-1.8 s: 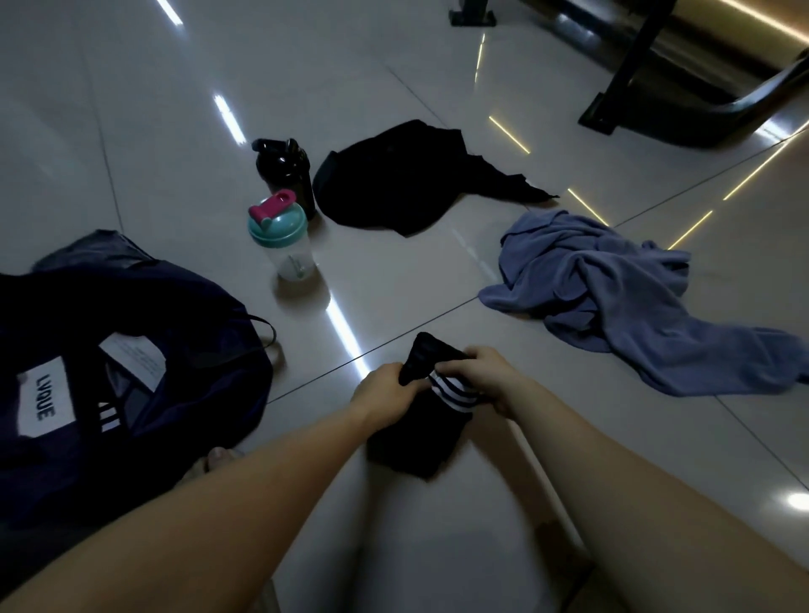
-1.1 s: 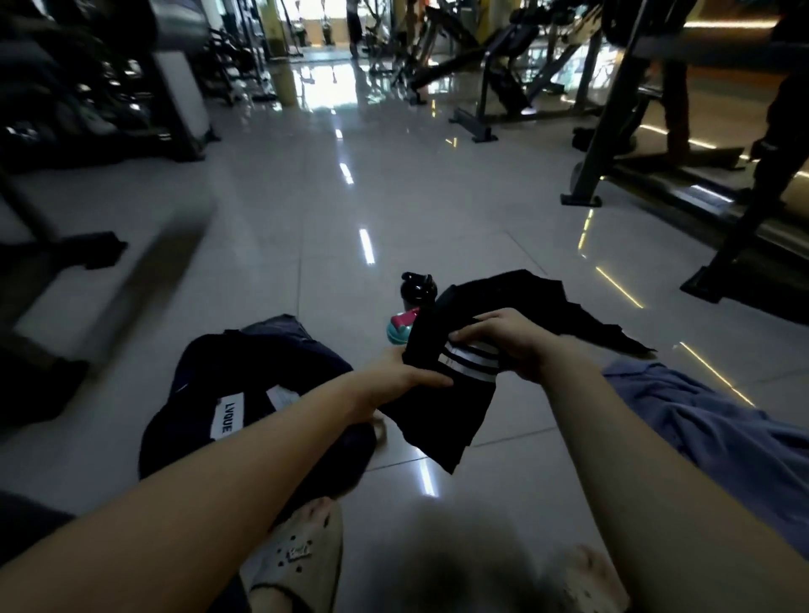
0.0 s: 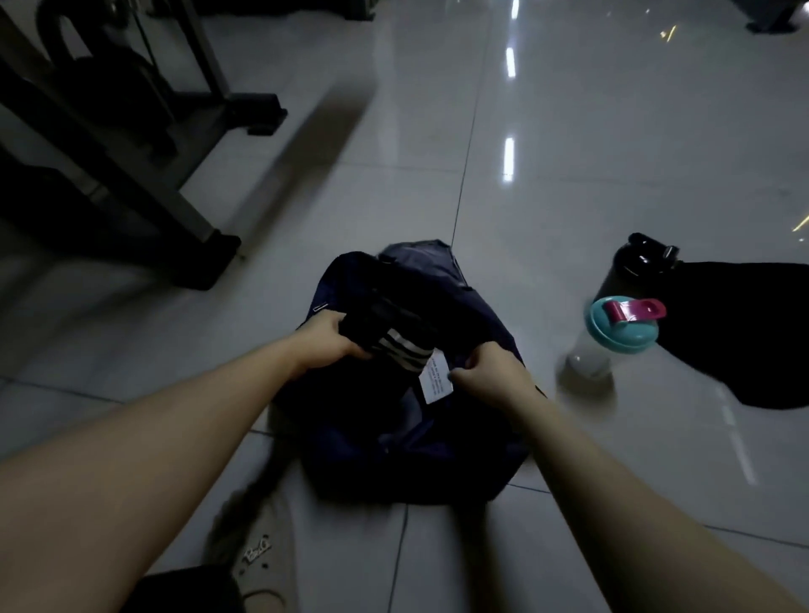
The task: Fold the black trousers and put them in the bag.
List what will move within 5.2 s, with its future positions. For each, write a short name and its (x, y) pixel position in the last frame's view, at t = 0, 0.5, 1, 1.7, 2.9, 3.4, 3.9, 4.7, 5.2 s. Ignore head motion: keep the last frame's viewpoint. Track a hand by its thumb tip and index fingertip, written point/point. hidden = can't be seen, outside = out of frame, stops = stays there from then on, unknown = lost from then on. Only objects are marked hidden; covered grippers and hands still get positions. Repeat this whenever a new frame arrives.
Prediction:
black trousers with white stripes: (386, 344) (446, 397) (446, 401) (445, 397) (458, 415) (458, 415) (467, 416) (478, 452) hidden
navy duffel bag: (402, 386) (407, 376) (403, 371) (409, 372) (417, 379) (415, 380) (419, 383) hidden hidden
left hand: (371, 356)/(370, 343) (414, 395)/(412, 386) (431, 406)/(448, 365) (452, 424)/(455, 390) (445, 400)/(440, 365) (440, 428)/(444, 376) (494, 436)/(472, 385) (594, 368)/(567, 358) (801, 436)/(773, 395)
right hand: (455, 374)/(471, 378) (479, 435)/(484, 422) (483, 434)/(488, 432) (540, 421)/(544, 430) (506, 396)/(518, 406) (505, 395)/(520, 408) (507, 396)/(516, 409) (658, 426)/(648, 434) outside

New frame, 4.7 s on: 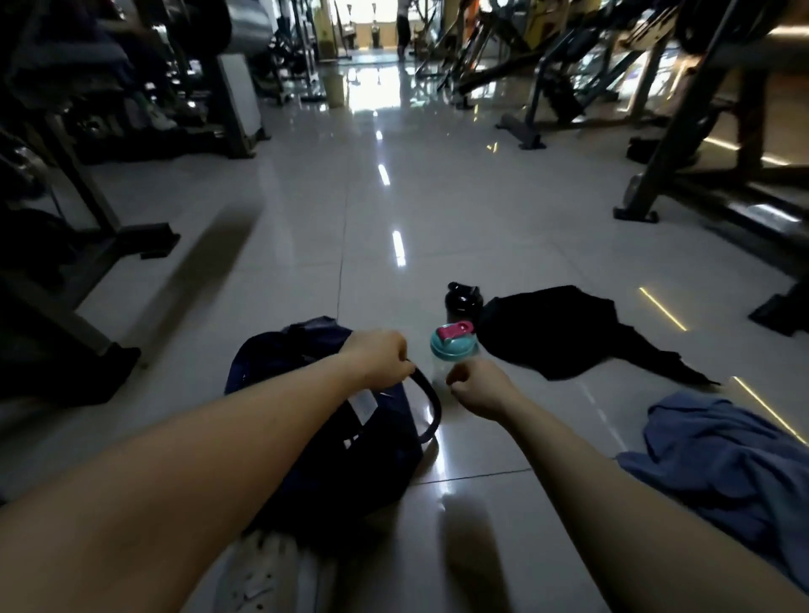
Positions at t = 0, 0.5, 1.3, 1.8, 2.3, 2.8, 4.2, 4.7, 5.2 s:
black T-shirt with striped sleeves: (562, 331) (562, 331) (580, 351) (626, 282) (656, 341) (659, 335) (671, 336) (647, 334) (648, 357)
left hand: (413, 361)/(400, 361) (560, 382)/(546, 363) (595, 319)/(598, 322) (655, 77)/(634, 98) (601, 116)/(625, 110) (618, 115)/(622, 137) (551, 248)/(554, 245) (605, 165)/(621, 162) (746, 161)/(705, 155)
right hand: (460, 389)/(456, 395) (601, 401)/(595, 390) (607, 357)/(614, 358) outside outside outside unknown

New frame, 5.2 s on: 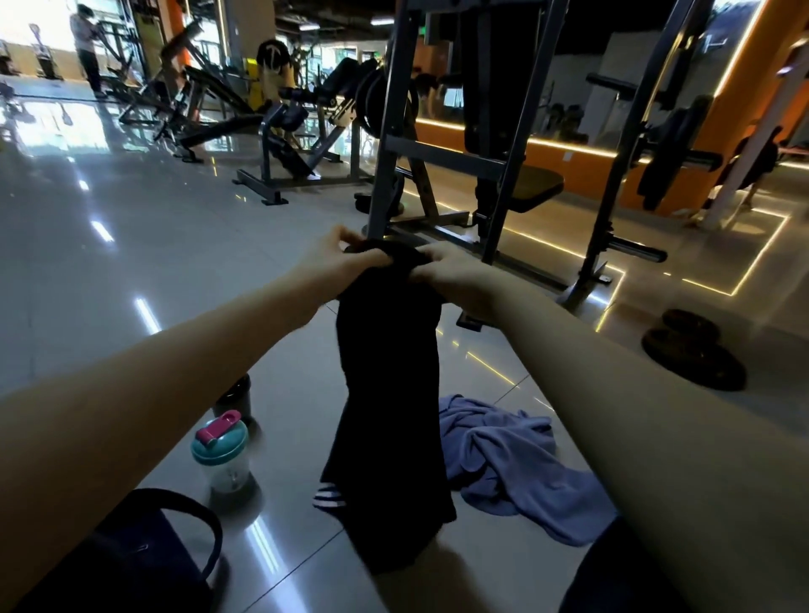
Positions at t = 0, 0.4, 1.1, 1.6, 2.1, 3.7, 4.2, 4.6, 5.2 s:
black T-shirt with striped sleeves: (389, 398) (411, 374) (391, 392) (360, 387) (326, 390) (389, 399) (446, 446) (399, 552) (406, 577)
left hand: (392, 256)/(372, 247) (379, 390)/(383, 379) (275, 253)/(285, 240) (341, 229)/(358, 219) (304, 225)/(316, 215) (291, 232)/(292, 247) (242, 116)/(254, 136) (329, 393)/(326, 394) (347, 431)/(343, 436)
right hand: (407, 276)/(392, 271) (470, 200)/(453, 198) (495, 322)/(477, 313) (416, 346)/(412, 327) (387, 352)/(378, 356) (576, 252)/(559, 258) unknown

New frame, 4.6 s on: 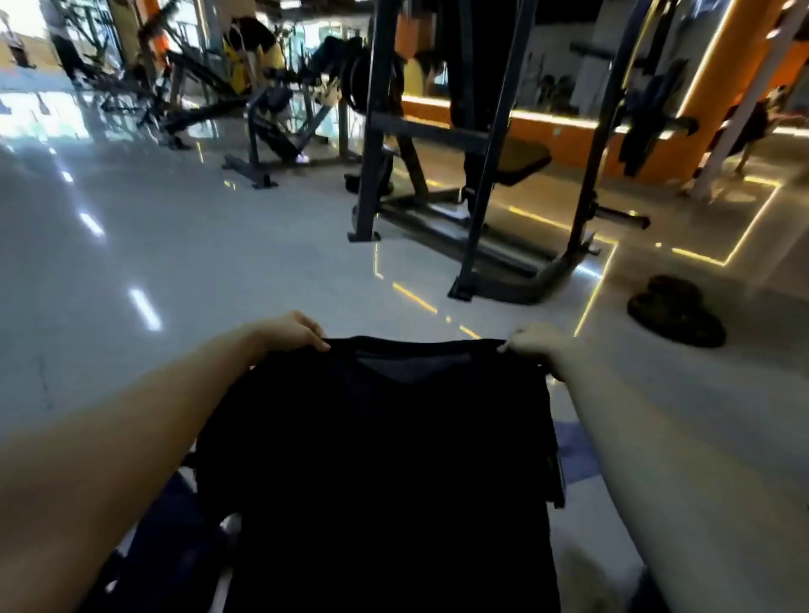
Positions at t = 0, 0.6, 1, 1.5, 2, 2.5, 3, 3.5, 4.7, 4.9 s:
black T-shirt with striped sleeves: (392, 487) (403, 519) (400, 512) (407, 512) (395, 513) (395, 502) (396, 506) (405, 521) (417, 520) (424, 527)
left hand: (323, 352)/(321, 353) (344, 395)/(340, 400) (339, 439)/(324, 426) (324, 462)/(309, 454) (300, 428)/(289, 424) (300, 416)/(300, 419) (316, 398)/(325, 381) (320, 465)/(311, 447) (358, 491)/(331, 484) (353, 514)/(326, 507)

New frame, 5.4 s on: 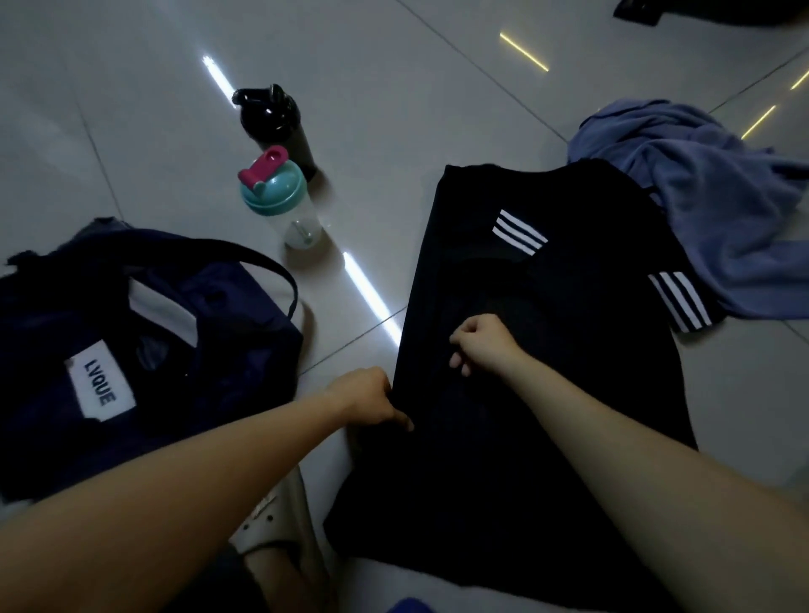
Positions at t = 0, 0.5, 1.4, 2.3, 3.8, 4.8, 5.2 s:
black T-shirt with striped sleeves: (544, 373) (540, 392) (553, 395) (549, 393) (548, 388) (533, 379) (529, 356)
left hand: (416, 426)/(388, 416) (365, 482)/(357, 471) (446, 488)/(432, 514) (392, 526)/(394, 533) (399, 533)/(387, 534) (422, 368)/(415, 368) (436, 307)/(430, 309)
right hand: (459, 339)/(453, 345) (414, 415)/(406, 427) (456, 446)/(459, 432) (473, 456)/(460, 455) (469, 542)/(459, 553) (434, 363)/(445, 365) (510, 269)/(514, 282)

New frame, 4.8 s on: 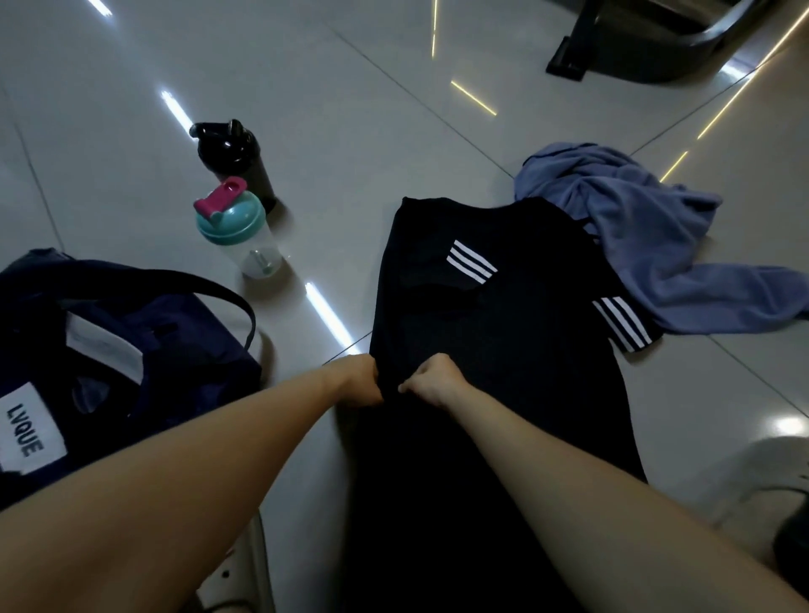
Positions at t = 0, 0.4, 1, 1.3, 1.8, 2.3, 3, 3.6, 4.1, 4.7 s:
black T-shirt with striped sleeves: (493, 398) (489, 376) (492, 354) (494, 364) (488, 355) (490, 357) (492, 365) (501, 378) (505, 402) (507, 410)
left hand: (385, 393)/(378, 394) (397, 331)/(392, 334) (392, 267)/(391, 259) (414, 299)/(408, 263) (425, 241)/(426, 216) (412, 200)/(405, 200) (428, 265)/(416, 231) (434, 283)/(418, 248) (429, 384)/(412, 332) (404, 565)/(434, 461)
right hand: (397, 388)/(409, 389) (467, 293)/(471, 306) (474, 196)/(471, 195) (484, 251)/(484, 242) (487, 264)/(488, 263) (510, 270)/(504, 269) (422, 331)/(442, 328) (430, 453)/(449, 442) (426, 566)/(438, 563) (546, 519)/(560, 542)

